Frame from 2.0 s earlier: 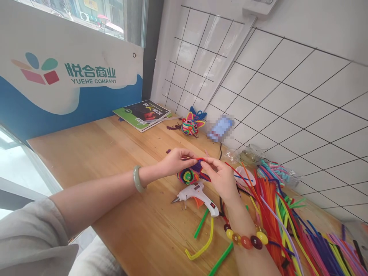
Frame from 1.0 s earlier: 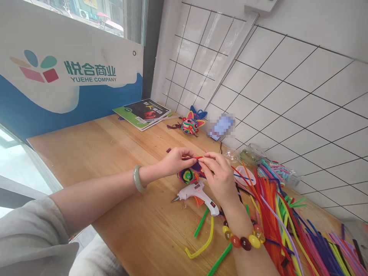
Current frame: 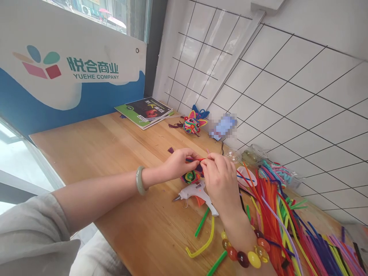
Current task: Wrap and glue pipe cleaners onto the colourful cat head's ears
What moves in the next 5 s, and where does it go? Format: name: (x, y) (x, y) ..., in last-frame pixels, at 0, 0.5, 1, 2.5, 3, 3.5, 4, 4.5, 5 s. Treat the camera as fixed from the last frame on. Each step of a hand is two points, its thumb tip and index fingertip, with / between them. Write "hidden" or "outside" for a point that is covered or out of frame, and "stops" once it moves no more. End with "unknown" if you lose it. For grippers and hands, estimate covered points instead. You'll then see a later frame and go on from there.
white hot glue gun: (197, 192) (197, 192) (197, 192) (197, 192) (197, 192) (197, 196) (235, 190) (255, 180) (225, 182)
left hand: (198, 163)/(201, 164) (200, 163)/(202, 163) (203, 161)/(202, 164) (199, 162)/(202, 162) (200, 163)/(200, 163) (197, 162)/(197, 161) (197, 159)/(195, 158) (196, 157)/(194, 157) (199, 161)/(198, 159)
right hand: (205, 166)/(202, 164) (206, 164)/(204, 160) (205, 164)/(200, 161) (204, 162)/(201, 159) (213, 182)/(212, 185) (200, 201)/(200, 208) (236, 196)/(229, 200) (254, 183)/(243, 181) (219, 190)/(220, 184)

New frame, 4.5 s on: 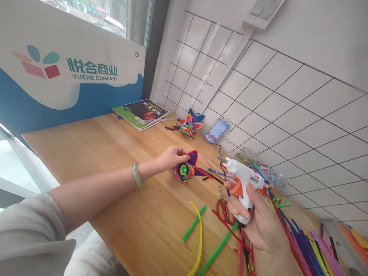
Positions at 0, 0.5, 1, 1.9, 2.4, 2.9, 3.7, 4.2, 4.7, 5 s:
white hot glue gun: (244, 179) (218, 181) (206, 182) (206, 182) (206, 182) (206, 182) (207, 181) (208, 182) (210, 182) (225, 180)
left hand: (192, 159)/(190, 159) (194, 162)/(194, 161) (195, 162)/(192, 161) (196, 164)/(193, 163) (196, 164)/(194, 164) (197, 164)/(194, 164) (196, 165)/(193, 165) (196, 165)/(193, 165) (195, 164)/(193, 164) (194, 162)/(191, 162)
right hand: (244, 182)/(234, 181) (213, 189)/(214, 184) (208, 193)/(211, 178) (206, 192)/(211, 177) (206, 192)/(211, 178) (205, 192)/(211, 178) (207, 191)/(212, 177) (207, 191)/(213, 176) (209, 190)/(213, 177) (217, 186)/(218, 183)

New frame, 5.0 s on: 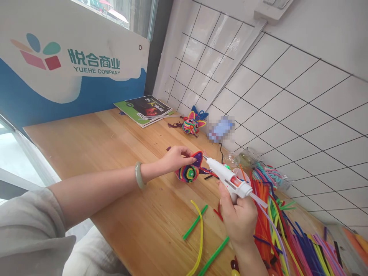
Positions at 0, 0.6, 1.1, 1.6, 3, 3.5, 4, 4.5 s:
white hot glue gun: (229, 180) (222, 180) (215, 181) (214, 181) (190, 195) (188, 199) stops
left hand: (197, 160)/(194, 161) (198, 161)/(195, 162) (199, 164)/(196, 163) (198, 164)/(196, 164) (198, 163)/(196, 163) (199, 165)/(197, 165) stops
right hand: (221, 186)/(222, 183) (216, 186)/(217, 182) (212, 188)/(217, 176) (213, 188)/(217, 177) (192, 194)/(193, 206) (207, 185)/(203, 182) (206, 164)/(201, 161) (205, 164)/(201, 163)

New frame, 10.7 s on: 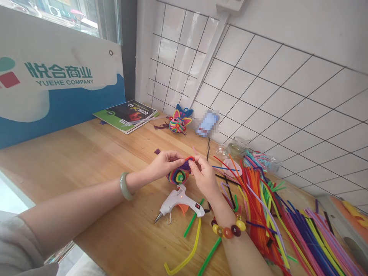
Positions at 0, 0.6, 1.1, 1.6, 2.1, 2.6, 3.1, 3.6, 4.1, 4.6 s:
colourful pipe-cleaner cat head: (179, 173) (179, 174) (180, 174) (180, 174) (180, 174) (179, 173) (180, 172) (179, 172) (179, 171) (175, 165)
left hand: (187, 161)/(187, 164) (187, 162)/(187, 164) (187, 162)/(187, 164) (187, 162)/(187, 164) (187, 162)/(187, 164) (187, 161)/(187, 163) (185, 159)/(186, 162) (188, 159)/(188, 161) (187, 159)/(185, 160) (180, 150)/(179, 153)
right hand: (191, 162)/(188, 162) (190, 162)/(187, 162) (190, 162)/(187, 162) (190, 162)/(186, 161) (190, 162)/(187, 162) (191, 162)/(187, 162) (192, 164)/(188, 160) (190, 164)/(186, 162) (197, 164)/(194, 159) (192, 169)/(188, 165)

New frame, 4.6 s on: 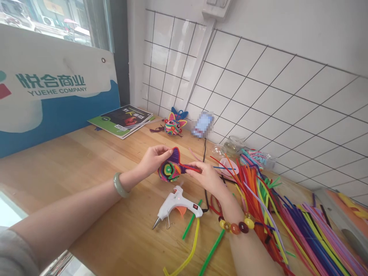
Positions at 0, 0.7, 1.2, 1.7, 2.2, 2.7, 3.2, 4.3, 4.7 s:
left hand: (175, 152)/(174, 155) (170, 149)/(171, 153) (170, 150)/(170, 153) (170, 150)/(170, 153) (171, 152)/(171, 151) (176, 166)/(176, 147) (175, 163)/(178, 157) (175, 167)/(175, 168) (166, 140)/(172, 147)
right hand: (188, 171)/(185, 167) (190, 163)/(190, 157) (189, 163)/(190, 157) (189, 162)/(189, 161) (190, 162)/(190, 164) (187, 163)/(186, 162) (188, 162)/(185, 158) (182, 165)/(180, 163) (186, 163)/(184, 164)

